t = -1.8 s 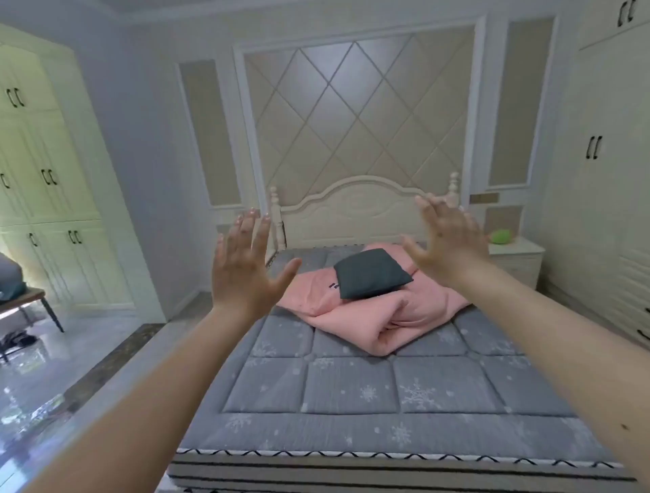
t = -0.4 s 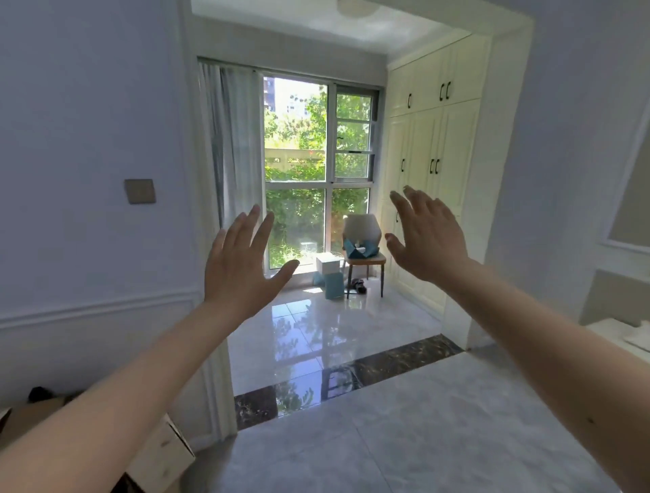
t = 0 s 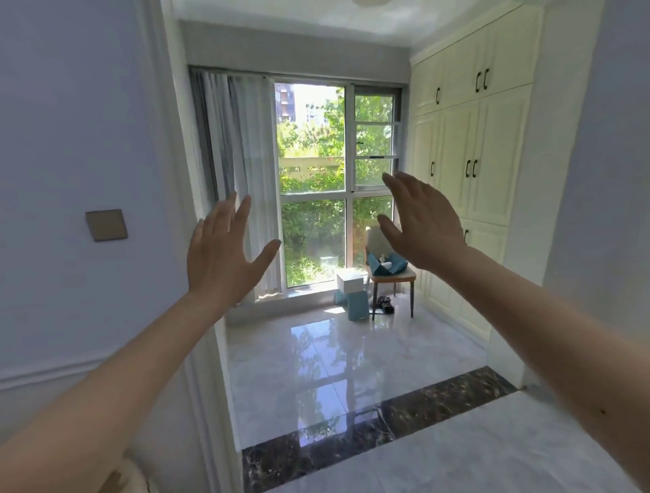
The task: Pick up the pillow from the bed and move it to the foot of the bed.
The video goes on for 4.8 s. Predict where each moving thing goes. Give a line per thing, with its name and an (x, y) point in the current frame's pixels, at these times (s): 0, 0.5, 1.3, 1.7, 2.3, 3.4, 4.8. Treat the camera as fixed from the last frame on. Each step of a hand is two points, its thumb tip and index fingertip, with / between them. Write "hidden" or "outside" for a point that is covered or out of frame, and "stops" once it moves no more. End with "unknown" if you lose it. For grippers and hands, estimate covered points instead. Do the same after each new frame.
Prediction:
left hand: (276, 239)/(244, 196) (365, 205)/(348, 184) outside outside outside unknown
right hand: (380, 216)/(388, 175) (435, 201)/(438, 178) outside outside unknown

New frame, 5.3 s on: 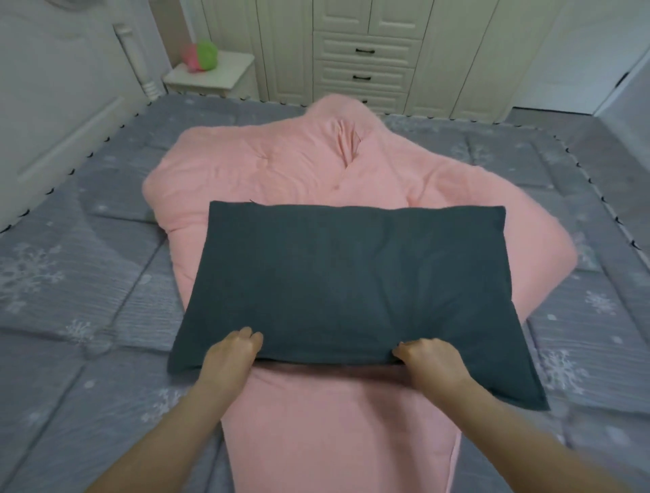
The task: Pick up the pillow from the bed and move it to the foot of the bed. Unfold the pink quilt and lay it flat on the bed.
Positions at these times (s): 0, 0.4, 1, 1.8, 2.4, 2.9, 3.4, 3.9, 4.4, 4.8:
dark green pillow: (355, 287) (388, 350) outside outside (530, 466) stops
left hand: (232, 397)/(245, 370) (233, 451)/(245, 440) unknown
right hand: (419, 355)/(406, 354) (558, 421)/(528, 414) unknown

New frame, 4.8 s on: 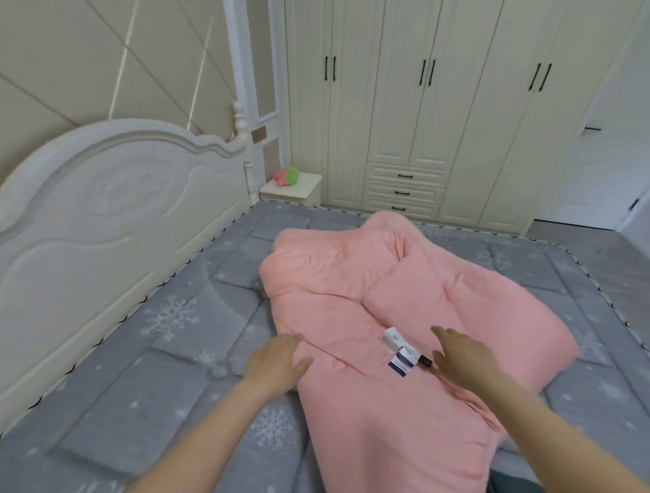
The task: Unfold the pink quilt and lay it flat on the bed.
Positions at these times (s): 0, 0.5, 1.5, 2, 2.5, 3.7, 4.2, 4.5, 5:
pink quilt: (406, 330) (406, 330) (429, 350) (420, 347) (398, 322) outside outside outside outside
left hand: (313, 355)/(302, 330) (331, 373)/(327, 360) (391, 321)/(411, 306) (359, 316)/(371, 315) (291, 284)/(306, 277) outside outside outside outside
right hand: (435, 344)/(431, 322) (413, 377)/(415, 358) (440, 370)/(454, 353) (447, 378)/(439, 363) (421, 342)/(397, 321) outside outside outside outside

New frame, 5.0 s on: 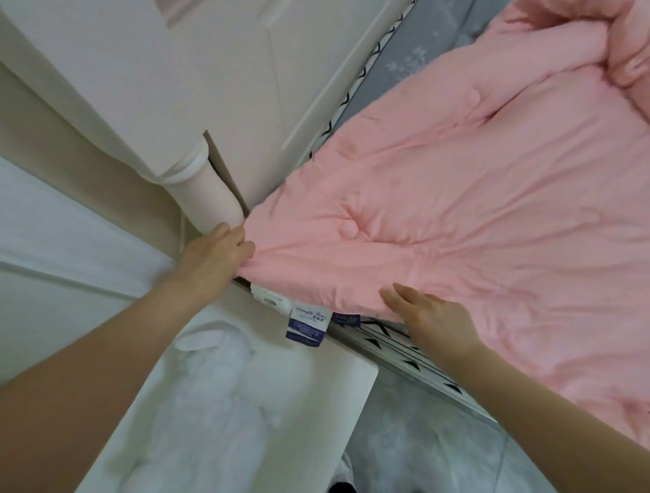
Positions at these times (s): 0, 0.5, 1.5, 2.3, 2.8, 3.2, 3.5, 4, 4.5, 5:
pink quilt: (498, 193) (455, 219) (425, 220) (397, 239) (400, 228) (402, 239) (408, 229) (434, 237) (546, 144) (546, 144)
left hand: (213, 277)/(229, 264) (254, 322)/(266, 286) (278, 273)/(295, 251) (289, 322)/(289, 254) (286, 269)/(303, 255) (297, 313)/(304, 269) (270, 296)/(280, 261) (316, 278)/(298, 243) (392, 297)/(372, 257) outside
right hand: (420, 335)/(391, 305) (368, 376)/(380, 341) (365, 288)/(365, 276) (316, 330)/(328, 277) (349, 303)/(333, 265) (327, 326)/(328, 286) (314, 336)/(314, 304) (358, 340)/(358, 301) (445, 349)/(446, 319) outside

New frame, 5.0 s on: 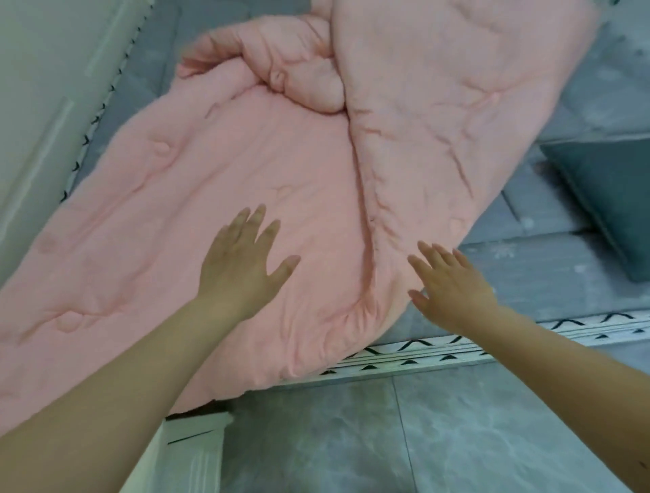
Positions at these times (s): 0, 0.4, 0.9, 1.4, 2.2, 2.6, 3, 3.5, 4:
dark green pillow: (614, 193) (614, 193) (614, 193) (614, 193) (614, 193) (649, 226) outside (623, 128) (352, 138)
left hand: (295, 253)/(274, 216) (543, 196)/(481, 161) (539, 183)/(510, 156) (611, 162)/(567, 157) outside outside outside outside/(642, 30) outside/(293, 29)
right hand: (407, 284)/(407, 245) outside outside outside outside outside outside outside (394, 11)/(421, 16)

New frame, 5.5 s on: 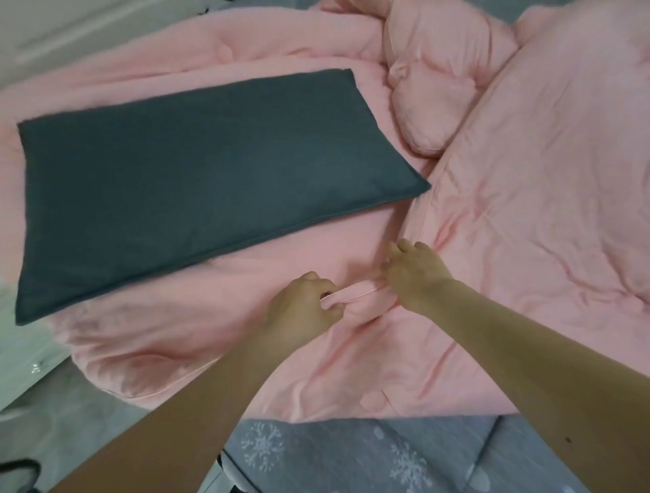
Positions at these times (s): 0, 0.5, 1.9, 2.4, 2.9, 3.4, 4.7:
pink quilt: (427, 219) (490, 263) outside (541, 428) (530, 389) (520, 377) outside
left hand: (340, 304)/(341, 299) (386, 393)/(388, 368) outside outside outside (534, 481)/(502, 464) outside
right hand: (397, 278)/(382, 262) (482, 346)/(460, 319) outside outside (528, 403)/(486, 360) (549, 393)/(531, 379) outside

